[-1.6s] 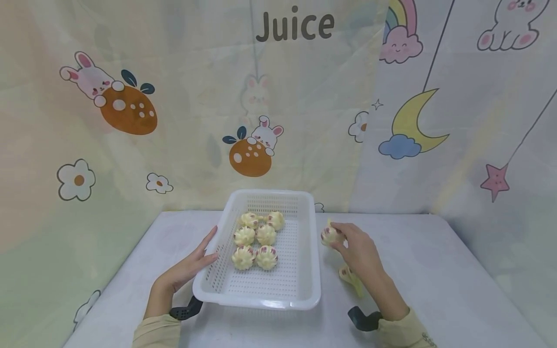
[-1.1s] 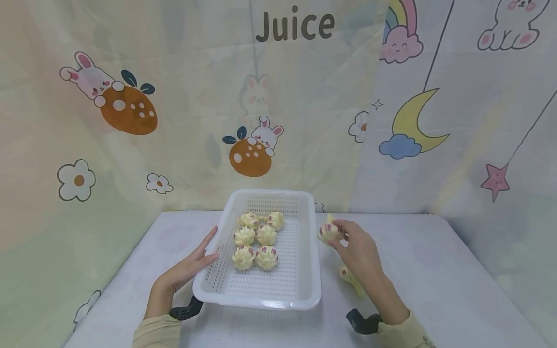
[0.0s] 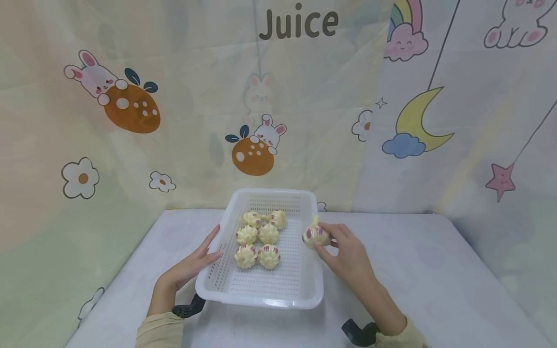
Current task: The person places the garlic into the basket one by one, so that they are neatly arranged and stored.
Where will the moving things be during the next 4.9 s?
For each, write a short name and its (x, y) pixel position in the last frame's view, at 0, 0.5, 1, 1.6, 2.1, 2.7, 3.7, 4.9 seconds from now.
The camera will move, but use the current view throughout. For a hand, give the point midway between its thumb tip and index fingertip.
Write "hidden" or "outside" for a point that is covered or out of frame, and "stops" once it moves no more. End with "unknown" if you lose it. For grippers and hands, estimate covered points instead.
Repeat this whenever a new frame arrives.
white garlic bulb with purple streaks: (315, 235) (308, 243) (297, 253) (285, 263) (278, 269) (277, 275) (262, 277) (236, 279)
right hand: (320, 238) (312, 246) (301, 257) (289, 268) (283, 274) (280, 278) (267, 281) (254, 284)

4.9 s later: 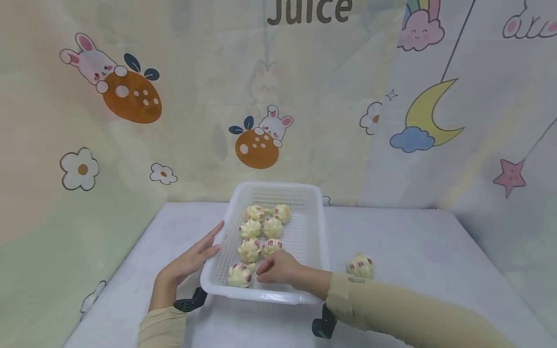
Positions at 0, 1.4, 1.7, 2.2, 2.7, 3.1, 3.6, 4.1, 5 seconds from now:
white garlic bulb with purple streaks: (361, 267) (361, 267) (361, 267) (361, 267) (359, 267) (361, 261) (364, 262) (359, 260) (358, 251)
right hand: (259, 280) (313, 234) (350, 238) (364, 250) (360, 259) (359, 257) (366, 248) (358, 257) (358, 249)

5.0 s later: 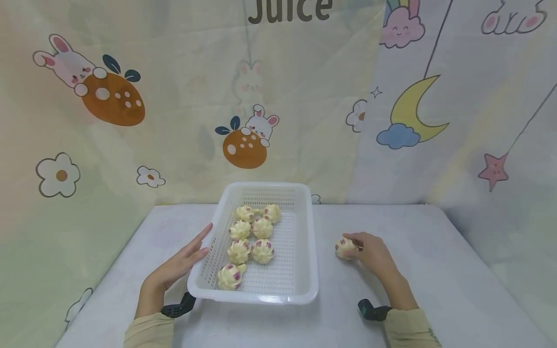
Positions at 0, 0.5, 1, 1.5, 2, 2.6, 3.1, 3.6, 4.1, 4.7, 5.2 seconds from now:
white garlic bulb with purple streaks: (347, 248) (348, 236) (331, 228) (297, 247) (276, 255) (263, 268) (264, 274) (262, 278) (259, 282) stops
right hand: (347, 246) (352, 235) (336, 231) (300, 250) (277, 261) (263, 268) (264, 273) (263, 279) (260, 285) (259, 284) (258, 282)

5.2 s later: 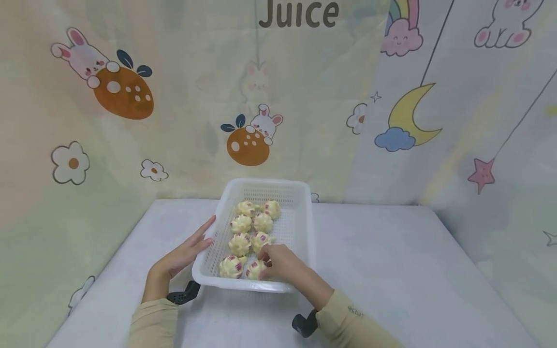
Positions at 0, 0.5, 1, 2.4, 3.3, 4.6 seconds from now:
right hand: (260, 272) (271, 245) (278, 203) (274, 208) stops

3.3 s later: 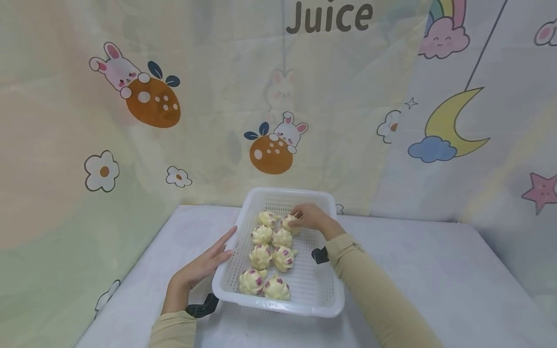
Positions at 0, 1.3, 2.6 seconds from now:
right hand: (292, 221) (293, 221) (285, 266)

